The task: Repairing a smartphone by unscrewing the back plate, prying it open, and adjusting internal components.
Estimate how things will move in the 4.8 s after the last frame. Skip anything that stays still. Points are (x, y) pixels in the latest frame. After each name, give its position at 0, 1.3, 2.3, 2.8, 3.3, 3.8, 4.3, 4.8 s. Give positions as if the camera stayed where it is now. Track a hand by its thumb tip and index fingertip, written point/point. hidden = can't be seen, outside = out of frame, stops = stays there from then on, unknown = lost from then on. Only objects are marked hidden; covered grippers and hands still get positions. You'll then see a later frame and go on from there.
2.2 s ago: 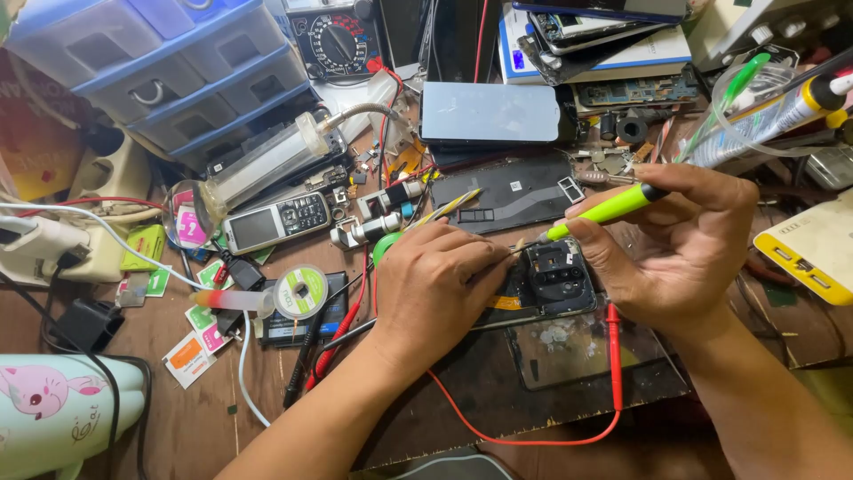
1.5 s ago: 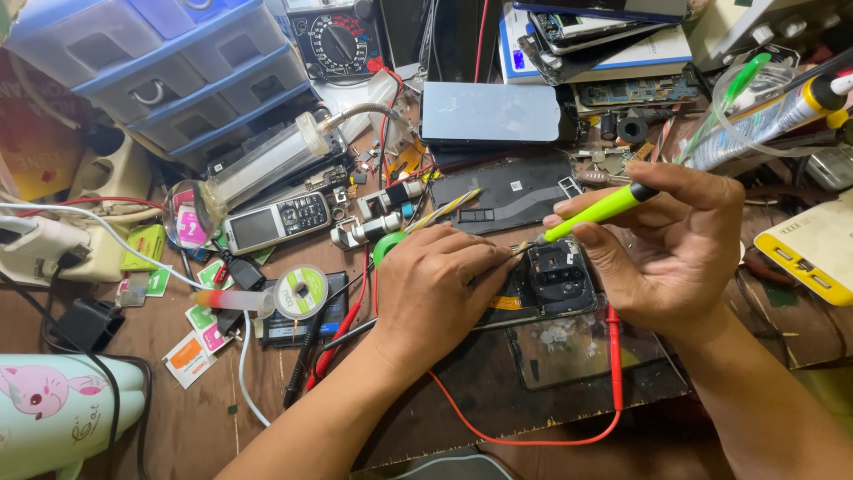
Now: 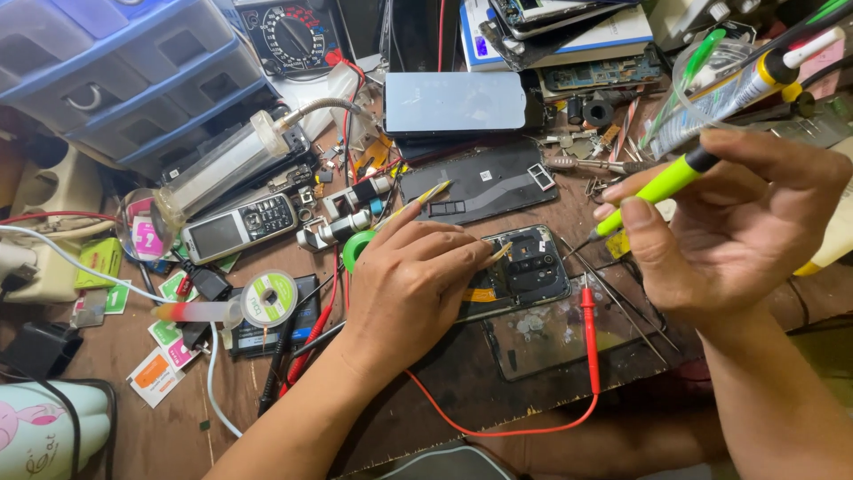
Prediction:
neon green precision screwdriver: (649, 195) (584, 256) (551, 281) (550, 278) (540, 274) (548, 274) (536, 272) (551, 271)
right hand: (630, 198)/(720, 149) (571, 270)/(639, 225) (568, 300)/(584, 264) (562, 288)/(594, 266) (564, 280)/(574, 260) (543, 288)/(585, 258) (553, 282)/(568, 260) (536, 289)/(591, 256)

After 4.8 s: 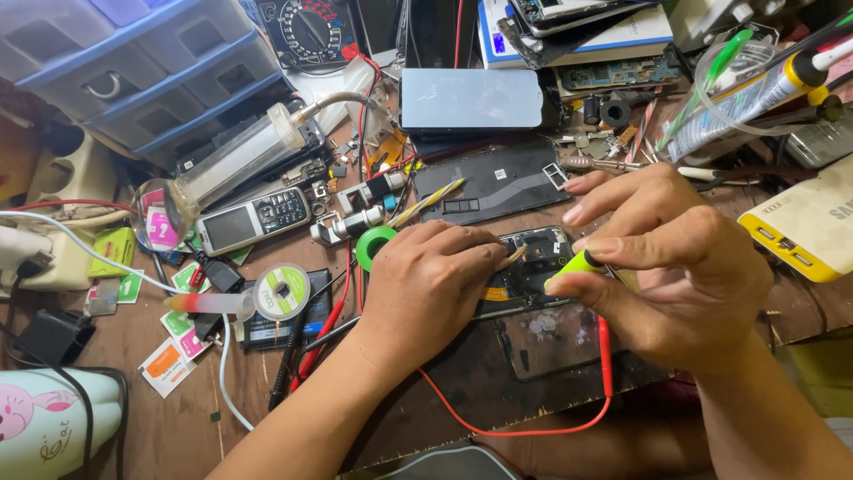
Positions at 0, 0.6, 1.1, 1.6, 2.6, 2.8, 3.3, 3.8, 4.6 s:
neon green precision screwdriver: (572, 269) (567, 271) (567, 266) (620, 167) (592, 209) (591, 209) (587, 209) (582, 214) (673, 226)
left hand: (503, 255)/(501, 256) (504, 254)/(500, 258) (503, 256)/(498, 257) (498, 242)/(492, 244) (498, 247)/(490, 247) (499, 248)/(491, 248) (499, 245)/(488, 248) (501, 246)/(492, 246) (529, 312)/(503, 261)
right hand: (555, 288)/(615, 256) (565, 282)/(607, 260) (556, 288)/(600, 244) (625, 160)/(702, 119) (588, 205)/(668, 170) (587, 207)/(666, 171) (584, 209)/(660, 172) (573, 213)/(652, 178) (658, 224)/(729, 179)

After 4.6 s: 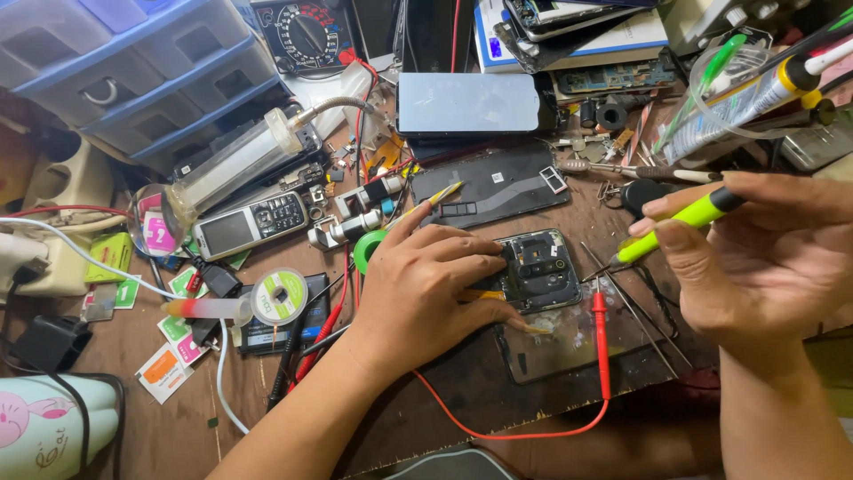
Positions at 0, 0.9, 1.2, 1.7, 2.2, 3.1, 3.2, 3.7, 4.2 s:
neon green precision screwdriver: (669, 229) (625, 258) (615, 257) (615, 240) (599, 223) (603, 216) (615, 217) (619, 215) (624, 216)
opened smartphone with exposed internals: (501, 277) (502, 277) (501, 278) (503, 270) (495, 255) (503, 253) stops
left hand: (527, 316)/(501, 265) (524, 305)/(501, 266) (532, 337)/(503, 268) (534, 307)/(499, 263) (519, 291)/(502, 242) (527, 288)/(506, 237) stops
right hand: (654, 227)/(724, 182) (645, 272)/(663, 219) (623, 264)/(656, 228) (623, 246)/(673, 214) (609, 227)/(643, 191) (620, 204)/(642, 182) (606, 215)/(659, 182) (643, 202)/(664, 184) (622, 207)/(677, 183)

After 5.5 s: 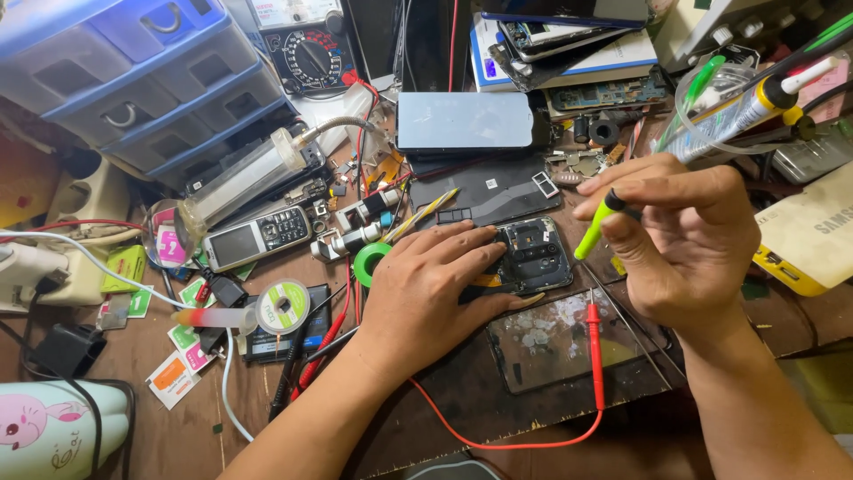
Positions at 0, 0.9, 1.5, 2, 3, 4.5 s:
neon green precision screwdriver: (594, 229) (595, 232) (606, 219) (643, 184) (596, 172) (619, 176)
left hand: (522, 298)/(502, 249) (521, 298)/(500, 249) (521, 300)/(501, 248) (516, 298)/(491, 243) (476, 251)/(465, 276) (451, 229)/(455, 240)
right hand: (604, 218)/(637, 196) (594, 233)/(639, 206) (589, 222)/(649, 180) (631, 175)/(670, 141) (594, 173)/(651, 153) (627, 169)/(690, 154)

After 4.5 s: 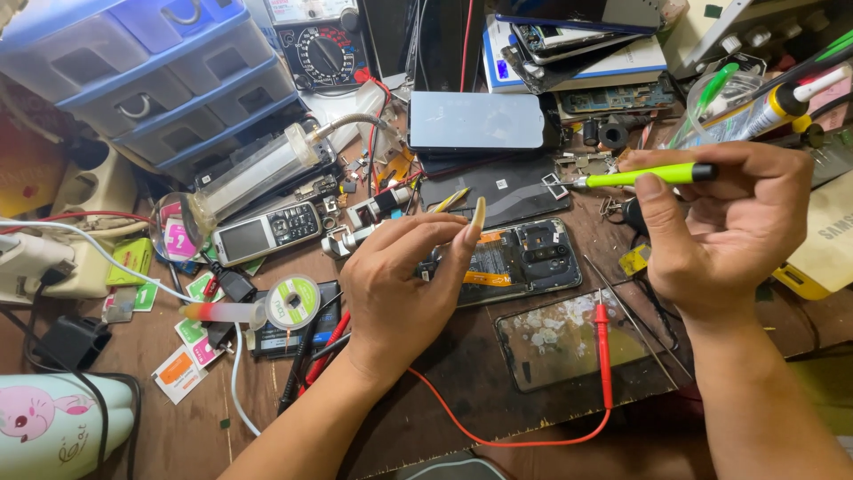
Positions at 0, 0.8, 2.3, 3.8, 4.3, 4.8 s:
neon green precision screwdriver: (636, 177) (679, 181) (670, 205) (658, 266) (659, 231) (605, 226)
left hand: (469, 227)/(471, 238) (493, 241)/(483, 255) (491, 240)/(483, 252) (492, 240)/(483, 251) (495, 244)/(485, 255) (506, 250)/(494, 235)
right hand: (643, 172)/(708, 157) (691, 169)/(760, 149) (659, 195)/(701, 154) (689, 291)/(598, 224) (679, 242)/(641, 214) (629, 238)/(596, 213)

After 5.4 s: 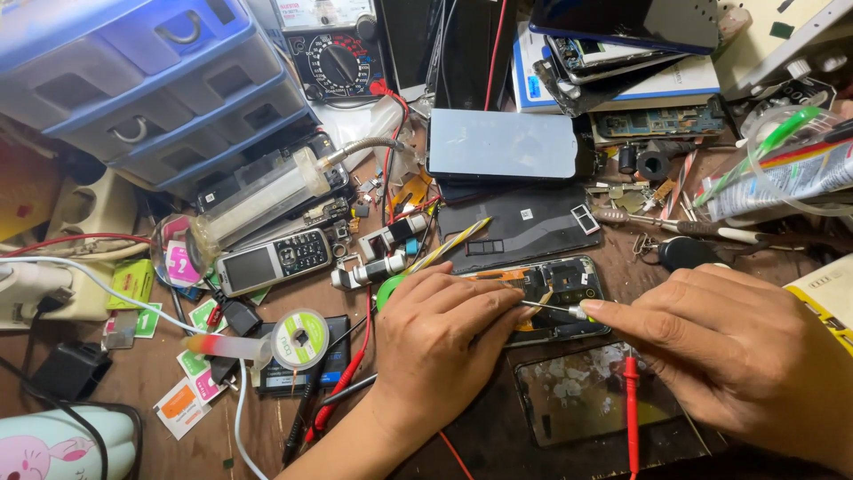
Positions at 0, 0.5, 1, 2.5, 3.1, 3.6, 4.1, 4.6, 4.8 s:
neon green precision screwdriver: (606, 316) (641, 322) (633, 333) (620, 321) (636, 323) (624, 320) (626, 319) stops
left hand: (530, 305)/(520, 300) (525, 302)/(517, 308) (526, 304)/(516, 312) (531, 307)/(524, 310) (528, 304)/(514, 313) (529, 305)/(514, 314) (529, 307)/(515, 315) (532, 308)/(519, 318) (536, 315)/(522, 304)
right hand: (628, 340)/(589, 303) (637, 343)/(638, 319) (618, 343)/(619, 329) (601, 340)/(656, 310) (614, 335)/(671, 308) (603, 337)/(658, 311) (606, 334)/(661, 304) stops

